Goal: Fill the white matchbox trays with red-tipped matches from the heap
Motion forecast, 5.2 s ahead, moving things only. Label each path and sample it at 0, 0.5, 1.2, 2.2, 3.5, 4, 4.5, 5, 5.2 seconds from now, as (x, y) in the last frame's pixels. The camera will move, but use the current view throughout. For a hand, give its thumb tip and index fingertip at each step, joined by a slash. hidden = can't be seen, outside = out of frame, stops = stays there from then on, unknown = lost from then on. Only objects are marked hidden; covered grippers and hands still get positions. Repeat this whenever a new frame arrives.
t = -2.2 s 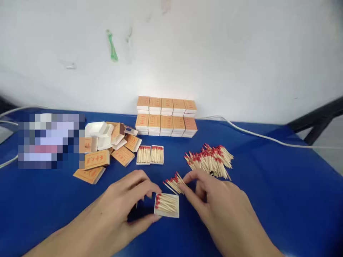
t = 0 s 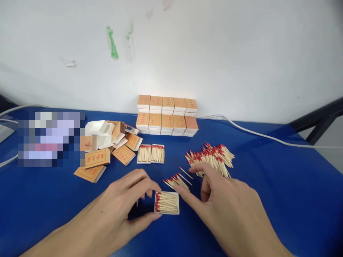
small bunch of red-tipped matches: (176, 183) (178, 184) (181, 179) (167, 202) (166, 198) (162, 201) hidden hidden hidden
left hand: (154, 207)/(160, 197) (152, 208)/(158, 201) (151, 208)/(158, 200) (154, 205)/(160, 198) (153, 200)/(157, 194) (154, 205)/(158, 200) (155, 201)/(156, 195) (151, 203)/(152, 197) (152, 204)/(152, 200)
right hand: (177, 181)/(192, 175) (174, 187)/(186, 180) (181, 176)/(186, 183) (174, 197)/(172, 203) (177, 195)/(175, 203) (165, 206)/(166, 212) (175, 193)/(172, 196) (178, 182)/(183, 192) (175, 187)/(177, 193)

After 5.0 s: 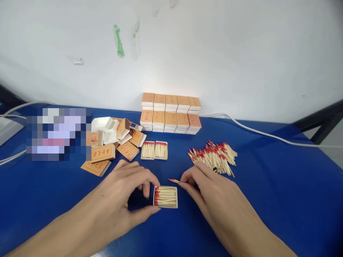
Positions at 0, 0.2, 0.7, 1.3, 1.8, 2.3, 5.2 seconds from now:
white matchbox tray with matches: (166, 197) (167, 197) (167, 197) (168, 192) (170, 196) (180, 165) (172, 149)
few red-tipped matches: (175, 181) (172, 181) (168, 194) hidden hidden hidden hidden
left hand: (154, 197)/(155, 190) (154, 198)/(155, 194) (155, 197)/(159, 191) (154, 191)/(165, 184) (153, 187)/(169, 171) (149, 180)/(161, 173) (110, 205)/(150, 192)
right hand: (181, 177)/(185, 187) (177, 182)/(180, 188) (174, 193)/(173, 200) (174, 196)/(167, 188) (172, 209)/(165, 186) (178, 172)/(176, 154) (170, 192)/(160, 180)

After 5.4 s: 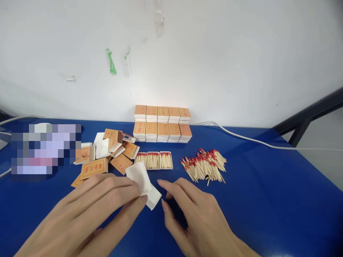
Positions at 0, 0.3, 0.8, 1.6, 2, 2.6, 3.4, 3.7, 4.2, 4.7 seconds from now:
empty white matchbox tray: (139, 178) (144, 186) (155, 200) (160, 217) (160, 212) (162, 211) (163, 213) (164, 214) (164, 214) (166, 206)
small bunch of red-tipped matches: hidden hidden hidden (186, 173) (182, 172) (171, 189) (160, 212) (161, 211) (160, 211) (166, 206)
right hand: (169, 201)/(158, 187) (157, 216)/(155, 219) (193, 175)/(187, 172) (190, 170)/(191, 177) (191, 172)/(193, 180) (179, 190)/(181, 194) (163, 214)/(166, 214) (160, 213)/(164, 213) (164, 210)/(163, 218) (169, 207)/(163, 209)

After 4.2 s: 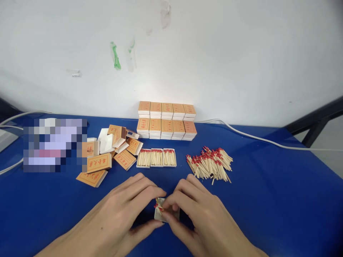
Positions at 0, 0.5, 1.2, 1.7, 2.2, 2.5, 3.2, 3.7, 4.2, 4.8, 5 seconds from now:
empty white matchbox tray: (167, 211) (169, 203) (167, 205) (167, 206) (164, 209) (165, 207) (160, 212) (161, 212) (161, 212) (158, 205) (156, 201)
small bunch of red-tipped matches: (162, 207) (169, 203) (167, 205) (167, 205) (163, 212) (166, 204) (180, 188) (177, 184) (183, 185) hidden hidden
left hand: (157, 214)/(166, 201) (154, 203)/(166, 205) (151, 202)/(164, 210) (157, 208)/(166, 208) (159, 212)/(166, 207) (156, 210)/(163, 205) (150, 217)/(162, 205) (151, 215)/(162, 204) (150, 217)/(162, 205) (149, 208)/(159, 198) (148, 201)/(157, 194)
right hand: (166, 207)/(165, 214) (171, 204)/(165, 206) (175, 206)/(167, 210) (172, 206)/(165, 207) (174, 206)/(173, 219) (173, 200)/(173, 208) (187, 180)/(184, 184) (178, 188)/(186, 194) (192, 179)/(194, 185) (187, 188)/(187, 195) (189, 186)/(186, 194)

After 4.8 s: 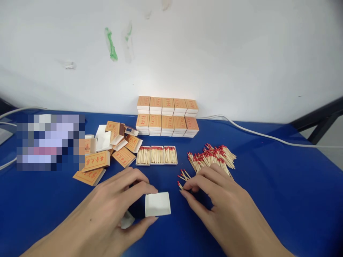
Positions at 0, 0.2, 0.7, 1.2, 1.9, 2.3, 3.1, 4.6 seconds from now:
empty white matchbox tray: (158, 204) (155, 200) (156, 198) (150, 188) (135, 182) (126, 179) stops
red-tipped match: (181, 186) (181, 186) (179, 188) (173, 193) (179, 194) (175, 195) (178, 193) (178, 193)
left hand: (149, 207)/(159, 197) (148, 201)/(157, 193) (149, 202)/(172, 200) (152, 221)/(167, 222) (138, 195)/(154, 197) (149, 236)/(167, 229) (156, 237)/(168, 218) (161, 236)/(173, 210)
right hand: (188, 187)/(188, 194) (190, 185)/(187, 193) (189, 185)/(185, 193) (180, 190)/(183, 198) (189, 185)/(188, 193) (182, 192)/(184, 201) (184, 187)/(186, 197) (193, 179)/(195, 191)

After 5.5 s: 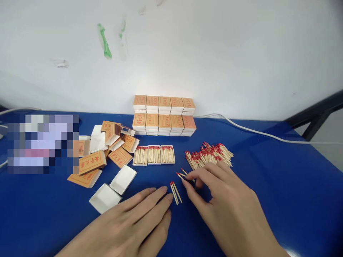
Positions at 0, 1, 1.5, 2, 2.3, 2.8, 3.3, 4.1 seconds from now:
red-tipped match: (181, 177) (179, 191) (179, 191) (179, 191) hidden hidden hidden hidden
red-tipped match: (184, 176) (187, 178) (182, 191) (182, 191) (182, 191) hidden hidden hidden
red-tipped match: (184, 171) (184, 171) (184, 171) (187, 173) (181, 182) (182, 191) stops
red-tipped match: hidden hidden hidden hidden hidden hidden (184, 166) (183, 178)
left hand: (158, 238)/(172, 215) (169, 238)/(173, 210) (170, 236)/(173, 209) (169, 241)/(174, 206) (169, 240)/(173, 204) (165, 225)/(168, 197) (161, 228)/(168, 203) (157, 225)/(169, 203)
right hand: (192, 177)/(192, 185) (192, 176)/(188, 181) (190, 176)/(191, 185) (197, 173)/(195, 179) (189, 180)/(193, 190) (198, 169)/(195, 175) (199, 169)/(195, 175) (195, 173)/(195, 185)

